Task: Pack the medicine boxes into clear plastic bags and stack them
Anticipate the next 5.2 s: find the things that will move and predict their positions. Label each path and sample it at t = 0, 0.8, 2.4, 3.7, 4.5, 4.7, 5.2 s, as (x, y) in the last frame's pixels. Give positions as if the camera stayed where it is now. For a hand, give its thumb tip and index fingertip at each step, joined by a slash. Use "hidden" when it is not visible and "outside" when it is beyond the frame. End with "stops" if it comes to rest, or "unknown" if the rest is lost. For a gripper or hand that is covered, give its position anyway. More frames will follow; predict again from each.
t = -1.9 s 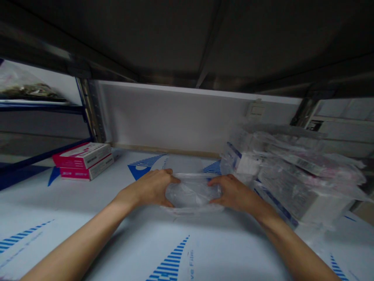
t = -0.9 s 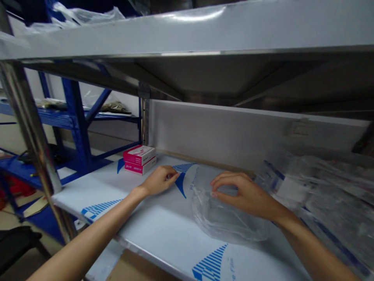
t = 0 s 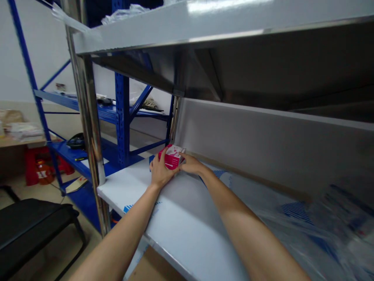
pink and white medicine box: (172, 157) (255, 171) (325, 245) (328, 264) stops
clear plastic bag: (272, 230) (272, 230) (272, 230) (305, 239) (313, 248) (311, 250) (310, 253)
right hand: (177, 170)/(176, 154) (292, 185)/(274, 163) (354, 259)/(318, 223) outside (358, 217)/(349, 197) (343, 225)/(333, 219) (331, 234)/(332, 234)

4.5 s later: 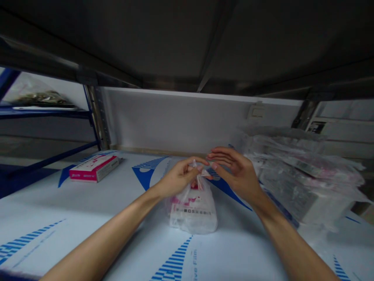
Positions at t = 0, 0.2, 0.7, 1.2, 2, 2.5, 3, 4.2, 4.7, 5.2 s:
pink and white medicine box: (193, 208) (193, 208) (193, 208) (193, 208) (193, 208) (193, 208) (190, 218) (256, 206) stops
clear plastic bag: (193, 200) (193, 202) (192, 204) (194, 208) (192, 209) (200, 215) (191, 217) (255, 204) stops
left hand: (208, 167)/(210, 168) (206, 169)/(205, 167) (204, 174)/(200, 159) (195, 178)/(200, 183) (185, 204)/(176, 204) (180, 247)/(172, 235) (190, 170)/(189, 178) (184, 182)/(188, 174) (173, 179)/(181, 178) (177, 184)/(180, 187)
right hand: (208, 166)/(209, 153) (204, 175)/(204, 172) (199, 185)/(202, 184) (198, 183)/(192, 170) (210, 177)/(211, 170) (216, 188)/(206, 182) (195, 244)/(181, 191) (204, 186)/(199, 180) (211, 187)/(199, 179) (208, 186)/(202, 187)

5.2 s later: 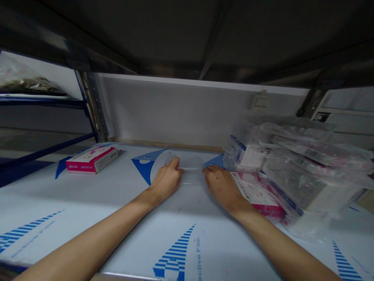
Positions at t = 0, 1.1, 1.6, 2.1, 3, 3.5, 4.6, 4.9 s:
pink and white medicine box: (92, 159) (92, 159) (92, 159) (92, 159) (92, 159) (93, 157) (201, 168) (205, 173)
clear plastic bag: (192, 172) (189, 170) (190, 172) (191, 206) (197, 216) stops
left hand: (178, 174)/(181, 177) (166, 168)/(180, 158) (175, 175)/(180, 162) (160, 218)/(179, 187) (125, 164)/(127, 164) (94, 165)/(81, 157) (169, 155)/(181, 157) (180, 159)/(184, 159)
right hand: (210, 176)/(203, 177) (218, 180)/(205, 170) (207, 181)/(203, 168) (219, 223)/(207, 198) (160, 183)/(159, 186) (119, 201)/(118, 204) (223, 179)/(213, 157) (232, 184)/(217, 163)

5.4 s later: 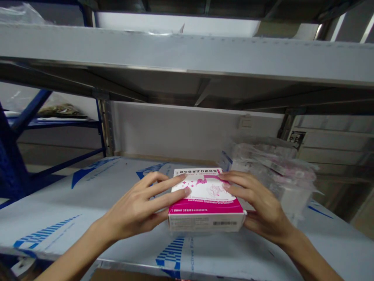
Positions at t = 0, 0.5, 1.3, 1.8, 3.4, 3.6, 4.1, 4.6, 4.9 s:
pink and white medicine box: (205, 199) (194, 204) (190, 211) (187, 212) (188, 215) (190, 215) (186, 213) (181, 199) (181, 199)
clear plastic bag: (196, 233) (196, 233) (192, 220) (189, 220) (189, 215) (191, 216) (192, 203) (182, 189) (183, 191)
left hand: (168, 203)/(187, 191) (182, 193)/(186, 179) (180, 202)/(184, 195) (176, 205)/(173, 200) (193, 205)/(188, 200) (197, 223)/(194, 198) (184, 209)/(175, 201) (168, 145)/(167, 158) (193, 173)/(192, 176)
right hand: (230, 202)/(224, 191) (208, 210)/(202, 184) (211, 210)/(201, 196) (219, 216)/(211, 212) (205, 187)/(201, 186) (201, 191)/(197, 188) (212, 170)/(211, 166) (210, 156)/(210, 155) (190, 160)/(191, 156)

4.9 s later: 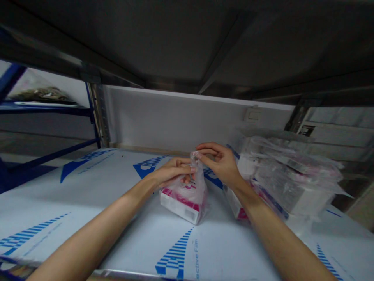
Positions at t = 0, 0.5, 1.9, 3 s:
clear plastic bag: (187, 190) (187, 194) (187, 196) (193, 204)
left hand: (199, 169)/(197, 172) (201, 163)/(200, 174) (193, 175)/(189, 174) (194, 200)/(183, 207)
right hand: (195, 154)/(196, 149) (194, 168)/(196, 166) (195, 170)/(196, 165) (204, 174)/(198, 173)

